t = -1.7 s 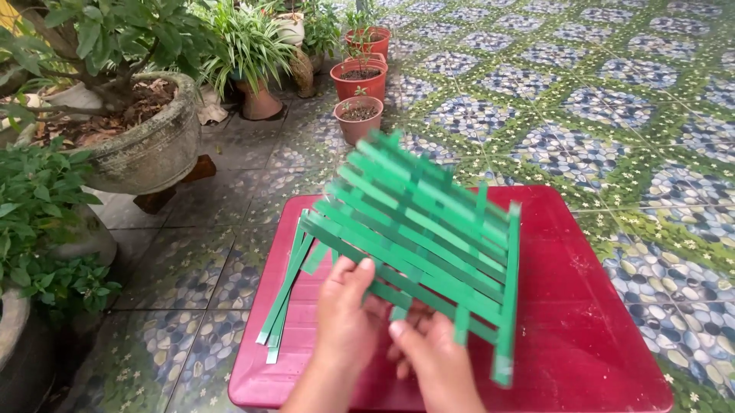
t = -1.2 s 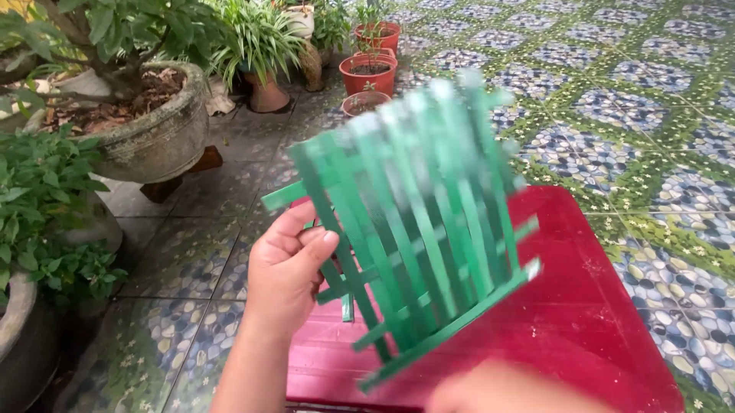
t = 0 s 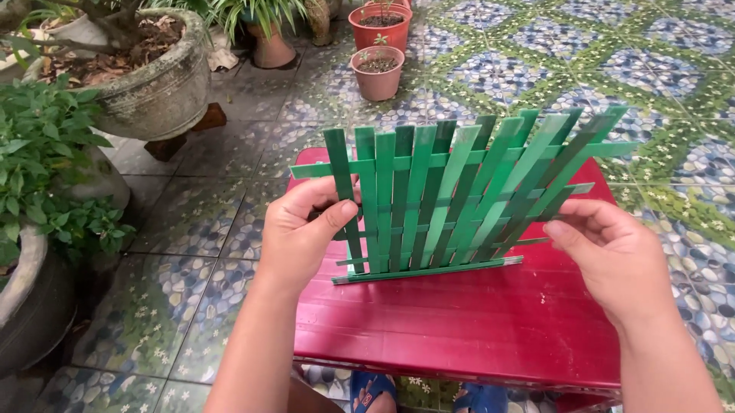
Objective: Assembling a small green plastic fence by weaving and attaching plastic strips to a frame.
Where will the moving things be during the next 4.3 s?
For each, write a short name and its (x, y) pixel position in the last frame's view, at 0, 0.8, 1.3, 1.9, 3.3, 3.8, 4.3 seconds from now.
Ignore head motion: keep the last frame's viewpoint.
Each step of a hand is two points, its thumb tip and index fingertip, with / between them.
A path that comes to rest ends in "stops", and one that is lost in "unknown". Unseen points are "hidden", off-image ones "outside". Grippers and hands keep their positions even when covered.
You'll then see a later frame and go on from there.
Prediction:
woven green plastic fence panel: (448, 201) (449, 199) (450, 202) (448, 202) (474, 207) (472, 218) (470, 214)
left hand: (354, 205)/(356, 184) (316, 290)/(331, 268) (363, 275)/(350, 267) (362, 280)/(350, 283) (369, 220)/(368, 211) (371, 232)/(376, 229) (369, 228)/(376, 224)
right hand: (554, 229)/(561, 212) (555, 220)/(562, 223) (554, 218)/(560, 220) (553, 217)/(558, 215) (569, 240)/(568, 235) (557, 256)/(544, 241) (544, 258)/(539, 231)

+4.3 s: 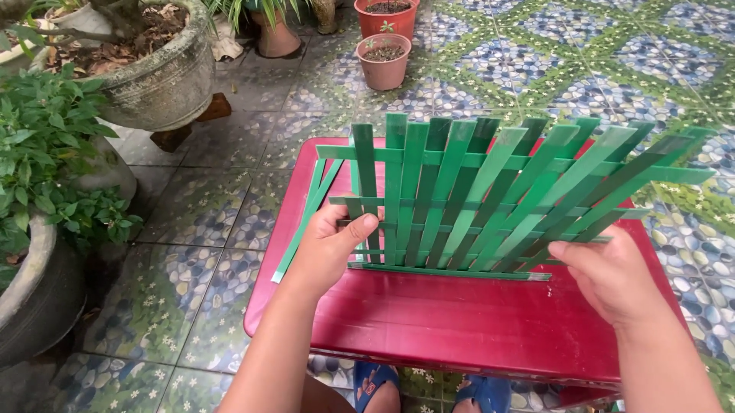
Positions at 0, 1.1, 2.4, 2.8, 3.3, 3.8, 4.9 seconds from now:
left hand: (373, 217)/(380, 213) (375, 220)/(380, 213) (374, 222)/(369, 223) (361, 217)/(378, 220) (373, 222)/(384, 217) (387, 233)/(386, 225) (387, 233)/(388, 226)
right hand: (552, 249)/(548, 221) (543, 259)/(522, 253) (556, 247)/(544, 225) (574, 240)/(589, 250) (570, 242)/(576, 248) (562, 248)/(552, 227) (564, 247)/(548, 224)

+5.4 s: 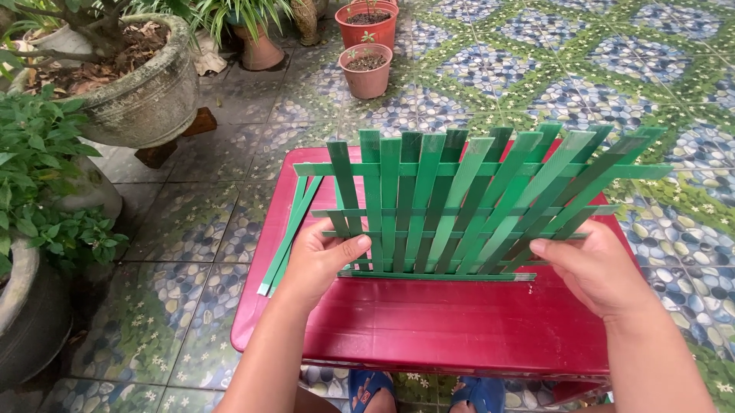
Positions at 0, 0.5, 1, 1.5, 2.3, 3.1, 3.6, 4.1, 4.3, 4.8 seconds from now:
woven green plastic fence panel: (457, 206) (457, 207) (458, 206) (457, 207) (457, 206) (454, 205) (454, 202) (455, 206) (454, 201) (455, 262)
left hand: (369, 241)/(368, 230) (369, 242)/(368, 230) (370, 247)/(368, 231) (373, 249)/(370, 234) (382, 253)/(387, 246) (381, 248)/(381, 246) (387, 249)/(389, 250) (395, 253)/(378, 265) (397, 258)/(394, 257) (377, 269)/(358, 280)
right hand: (534, 244)/(522, 220) (531, 248)/(516, 226) (530, 250)/(516, 224) (527, 249)/(514, 221) (514, 255)/(513, 266) (502, 260)/(528, 282) (501, 260)/(496, 264) (503, 263)/(487, 264) (514, 266)/(489, 263) (522, 279)/(513, 270)

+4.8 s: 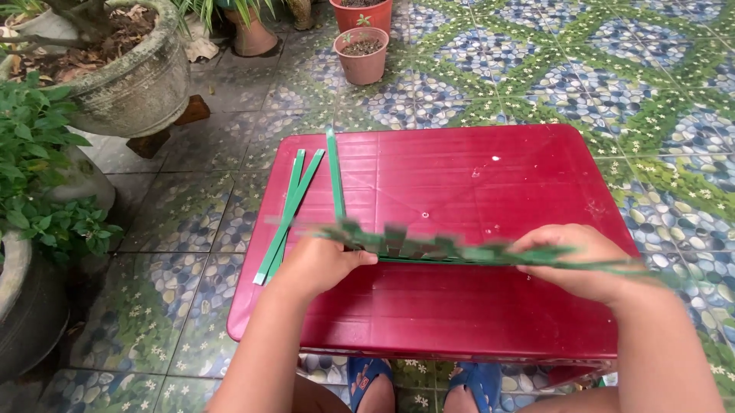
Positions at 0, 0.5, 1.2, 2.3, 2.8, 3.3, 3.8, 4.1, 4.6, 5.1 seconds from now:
woven green plastic fence panel: (454, 249) (445, 173) (440, 180) (443, 212) (448, 184) (474, 160) (456, 138) (434, 151) (419, 170) (411, 175)
left hand: (374, 257)/(354, 269) (344, 256)/(342, 257) (339, 253)/(338, 248) (358, 251)/(362, 248) (361, 245)/(347, 257) (307, 208)/(298, 203) (372, 205)/(366, 184) (334, 186)/(330, 153) (324, 190)/(317, 156) (323, 188)/(317, 162)
right hand: (521, 266)/(513, 257) (525, 259)/(518, 261) (513, 261)/(512, 264) (514, 242)/(511, 236) (523, 232)/(522, 227) (543, 212)/(548, 212) (500, 221)/(505, 214) (496, 257)/(491, 243) (525, 239)/(534, 211) (524, 240)/(517, 209)

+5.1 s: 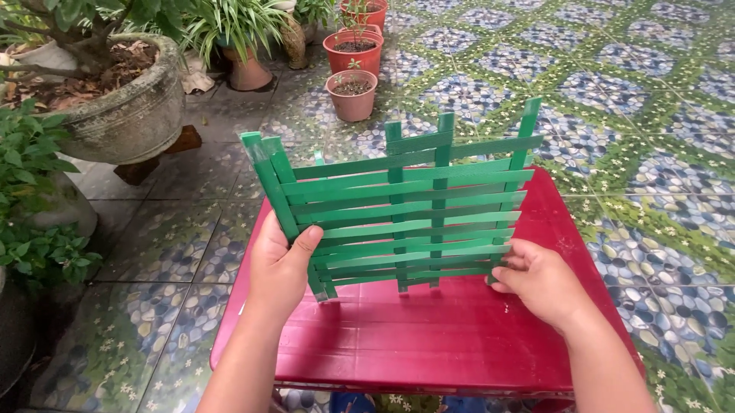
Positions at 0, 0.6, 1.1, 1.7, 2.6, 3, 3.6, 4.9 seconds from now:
woven green plastic fence panel: (396, 212) (408, 220) (423, 229) (431, 232) (428, 225) (430, 222) stops
left hand: (314, 223)/(309, 199) (324, 226)/(321, 202) (336, 236)/(334, 209) (341, 238)/(337, 208) (342, 237)/(336, 213) (345, 237)/(339, 210) stops
right hand: (500, 274)/(494, 245) (496, 258)/(493, 234) (560, 223)/(558, 203) (576, 204)/(578, 194) (593, 229)/(581, 191) (563, 225)/(554, 210) (547, 238)/(544, 209) (531, 249)/(530, 223)

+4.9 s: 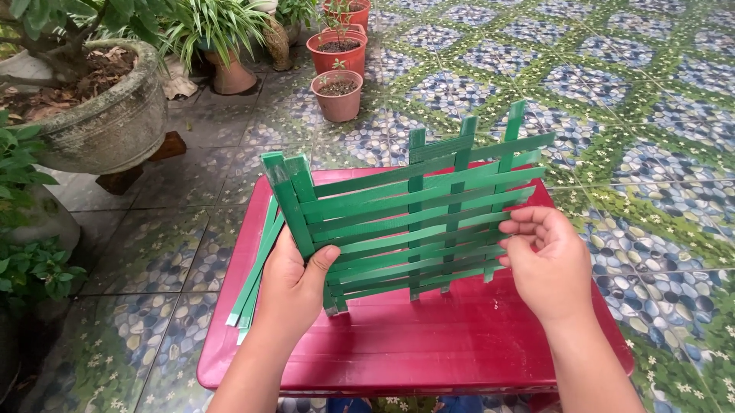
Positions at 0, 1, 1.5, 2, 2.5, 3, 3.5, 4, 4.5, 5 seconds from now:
woven green plastic fence panel: (413, 218) (418, 234) (423, 218) (426, 219) (428, 224) (423, 214) (424, 215) (445, 227) (410, 221) (419, 223)
left hand: (330, 244)/(325, 217) (332, 253)/(326, 221) (345, 279)/(344, 252) (349, 281)/(346, 250) (353, 263)/(345, 237) (354, 264)/(348, 235) (355, 265)/(350, 235) (366, 269)/(361, 240) (338, 263)/(336, 230) (343, 281)/(343, 255)
right hand: (516, 245)/(515, 219) (498, 263)/(491, 254) (498, 285)/(496, 255) (495, 285)/(499, 266) (546, 289)/(540, 278) (497, 276)/(472, 232) (496, 275)/(469, 235) (576, 234)/(563, 226) (501, 279)/(499, 259) (497, 279)/(500, 282)

